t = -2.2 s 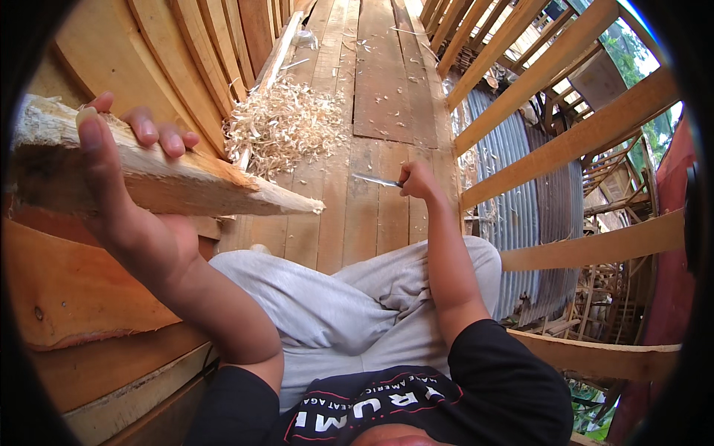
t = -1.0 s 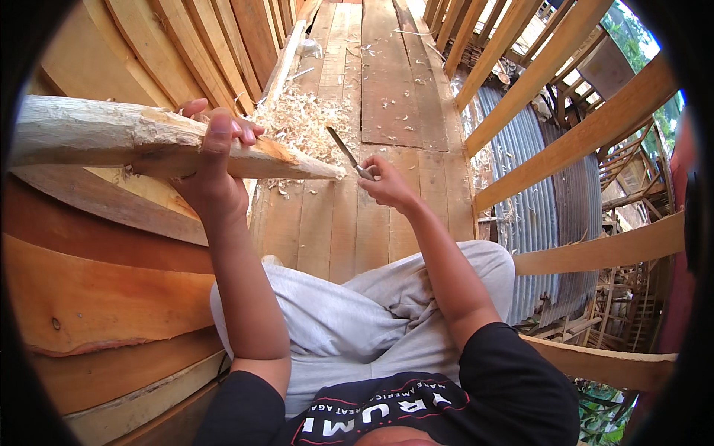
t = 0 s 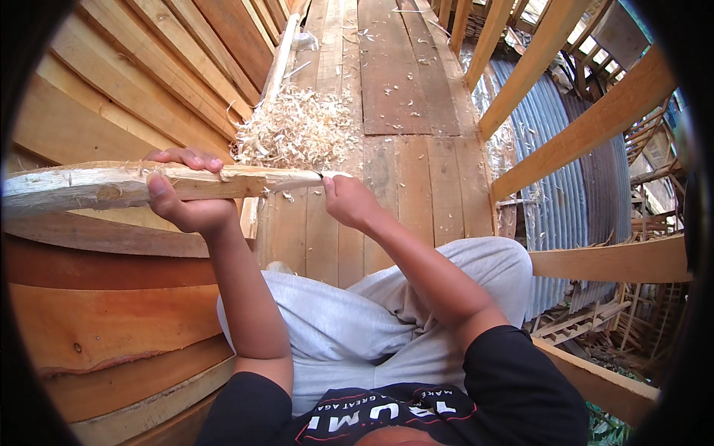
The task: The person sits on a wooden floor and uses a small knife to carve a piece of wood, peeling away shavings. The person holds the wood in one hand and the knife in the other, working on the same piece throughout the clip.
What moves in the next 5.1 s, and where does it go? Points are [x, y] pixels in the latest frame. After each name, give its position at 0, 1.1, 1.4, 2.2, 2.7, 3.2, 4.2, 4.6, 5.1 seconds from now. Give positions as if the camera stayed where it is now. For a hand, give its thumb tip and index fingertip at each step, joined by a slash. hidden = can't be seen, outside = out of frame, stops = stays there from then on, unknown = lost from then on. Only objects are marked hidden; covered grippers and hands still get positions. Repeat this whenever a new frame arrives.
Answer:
small knife: [322, 176] [320, 162] [300, 182] [308, 182] [330, 165] [319, 162] [338, 168] [343, 170] [351, 176]
left hand: [150, 180]/[169, 155] [139, 170]/[159, 154] [131, 179]/[153, 164] [129, 186]/[151, 166] [133, 178]/[156, 162] [134, 170]/[153, 169] [136, 170]/[153, 169] [137, 168]/[155, 167] [141, 168]/[158, 164]
right hand: [326, 180]/[334, 196] [330, 178]/[337, 192] [321, 186]/[330, 196] [331, 186]/[341, 196] [340, 181]/[346, 196] [330, 179]/[339, 193] [345, 179]/[354, 191] [349, 179]/[358, 192] [352, 187]/[361, 196]

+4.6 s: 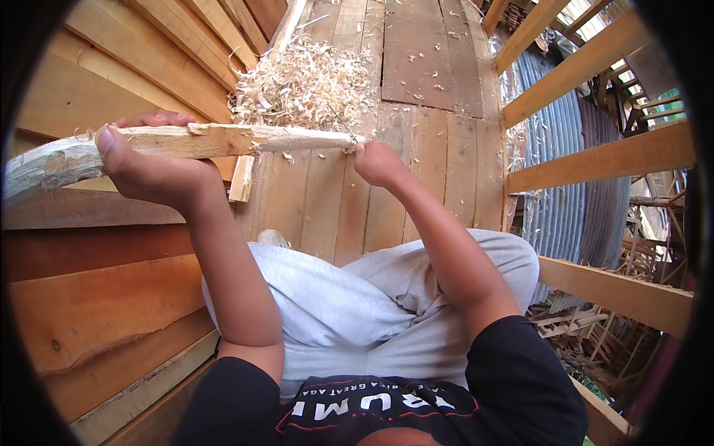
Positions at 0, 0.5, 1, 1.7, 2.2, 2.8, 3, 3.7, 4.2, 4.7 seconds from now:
small knife: [351, 136] [359, 144] [342, 144] [354, 139] [326, 131] [340, 138] [348, 136] [346, 138] [350, 132] [348, 141]
left hand: [104, 132]/[130, 127] [109, 130]/[134, 123] [105, 139]/[130, 133] [109, 134]/[140, 116] [105, 153]/[138, 114] [102, 138]/[131, 123] [115, 135]/[148, 114] [106, 131]/[139, 118] [111, 130]/[142, 118] [107, 132]/[134, 121]
right hand: [357, 147]/[364, 161] [359, 156]/[367, 166] [349, 160]/[353, 166] [360, 148]/[364, 160] [341, 151]/[347, 165] [348, 152]/[353, 167] [356, 149]/[362, 163] [350, 146]/[355, 162] [358, 145]/[364, 161] [351, 150]/[359, 165]

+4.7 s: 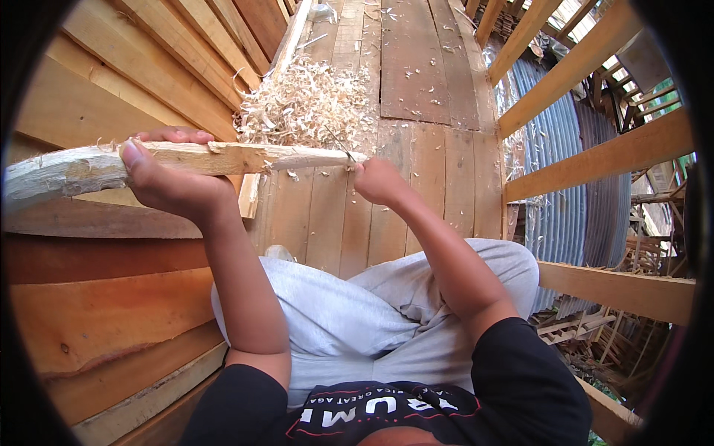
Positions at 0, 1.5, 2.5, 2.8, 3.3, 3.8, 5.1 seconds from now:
long tapered wooden stick: [181, 158] [184, 162] [131, 163] [136, 142] [138, 154] [143, 158] [145, 178]
small knife: [350, 157] [350, 158] [349, 157] [357, 160] [352, 159] [351, 155] [367, 143]
left hand: [124, 148]/[149, 139] [120, 151]/[156, 141] [141, 135]/[172, 136] [168, 123]/[186, 117] [161, 131]/[184, 122] [148, 129]/[178, 130] [116, 169]/[140, 148]
right hand: [353, 166]/[361, 180] [360, 169]/[375, 189] [359, 172]/[372, 179] [366, 175]/[382, 185] [362, 179]/[367, 175] [360, 173]/[366, 171] [378, 155]/[376, 167]

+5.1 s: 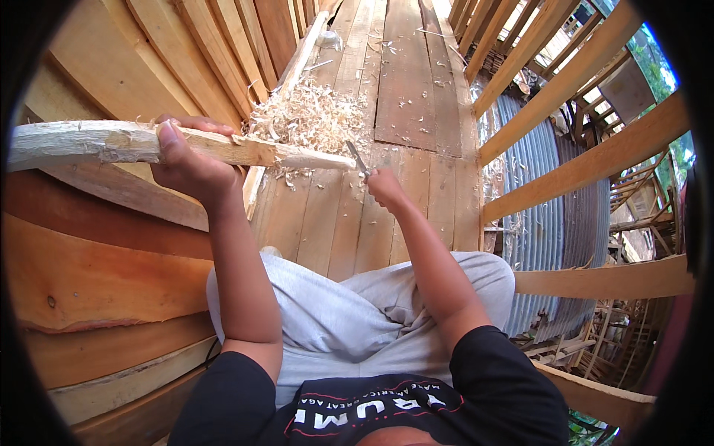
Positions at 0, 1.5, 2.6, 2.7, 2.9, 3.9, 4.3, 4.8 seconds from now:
long tapered wooden stick: [184, 145] [149, 212] [152, 225] [152, 225] [152, 224] [151, 225] [157, 206] [171, 186]
left hand: [162, 128]/[182, 119] [137, 199]/[162, 166] [136, 220]/[161, 178] [135, 221]/[160, 178] [129, 220]/[157, 177] [71, 239]/[98, 201] [91, 204]/[116, 174] [108, 176]/[136, 149]
right hand: [369, 174]/[367, 185] [365, 164]/[367, 190] [369, 161]/[383, 188] [370, 161]/[385, 188] [375, 159]/[389, 184] [364, 174]/[382, 187] [361, 181]/[382, 189] [383, 182]/[381, 177]

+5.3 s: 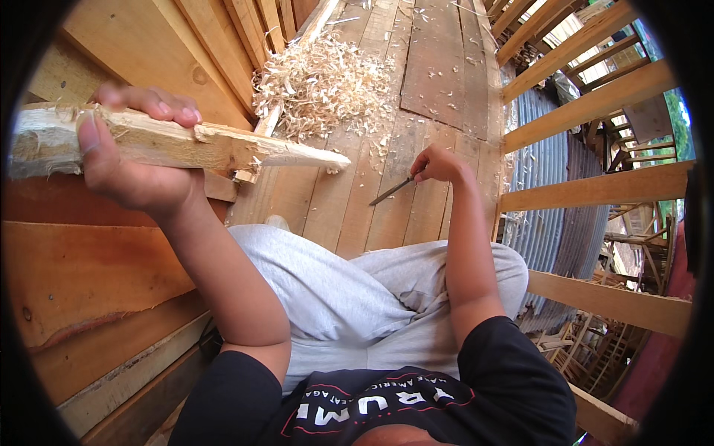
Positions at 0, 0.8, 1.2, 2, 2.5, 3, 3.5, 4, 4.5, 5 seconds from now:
long tapered wooden stick: [173, 145] [177, 139] [175, 147] [167, 165] [157, 169] [151, 174] [153, 185] [159, 151] [172, 78] [217, 64]
small knife: [399, 186] [421, 142] [399, 150] [409, 153] [426, 141] [396, 142] [378, 155] [388, 142] [393, 140] [480, 134]
left hand: [83, 128]/[125, 93] [93, 118]/[133, 86] [79, 131]/[121, 93] [51, 169]/[91, 114] [47, 177]/[89, 120] [44, 187]/[82, 124] [33, 220]/[64, 146] [72, 142]/[116, 90] [305, 93]/[289, 69] [308, 59]/[284, 53]
right hand: [419, 175]/[417, 170] [435, 158]/[437, 148] [414, 156]/[417, 148] [429, 157]/[432, 149] [443, 151]/[446, 147] [415, 147]/[417, 142] [392, 156]/[393, 150] [409, 147]/[414, 150] [406, 156]/[398, 171] [484, 137]/[477, 152]

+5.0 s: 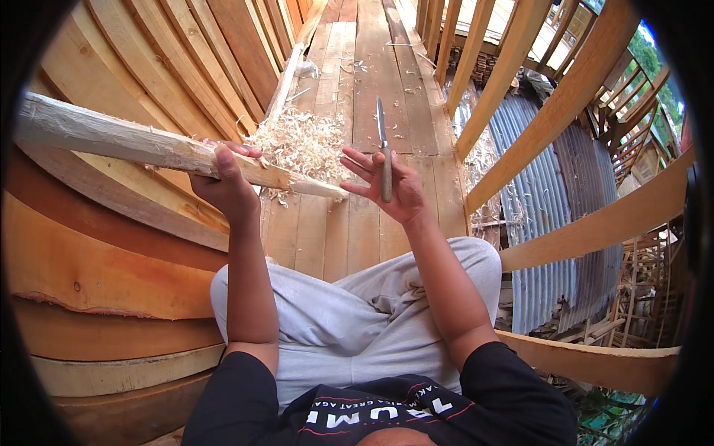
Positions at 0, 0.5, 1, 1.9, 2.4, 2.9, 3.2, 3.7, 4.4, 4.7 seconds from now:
long tapered wooden stick: [190, 155] [220, 147] [216, 166] [194, 165] [197, 119] [201, 127] [205, 120] [207, 128] [200, 118] [232, 97]
small knife: [384, 147] [375, 131] [308, 188] [299, 184] [307, 163] [297, 164] [315, 170] [305, 168] [316, 177] [341, 189]
left hand: [221, 145]/[220, 143] [232, 143]/[229, 134] [202, 151]/[206, 147] [180, 140]/[176, 153] [218, 97]/[193, 108] [228, 102]/[198, 113] [235, 99]/[199, 107] [235, 107]/[200, 116] [224, 96]/[194, 106] [265, 77]/[226, 83]
right hand: [392, 148]/[382, 161] [385, 140]/[381, 157] [316, 192]/[321, 206] [310, 194]/[317, 206] [317, 178]/[319, 190] [315, 177]/[318, 189] [322, 180]/[324, 193] [316, 178]/[316, 189] [320, 183]/[320, 194] [344, 193]/[344, 205]

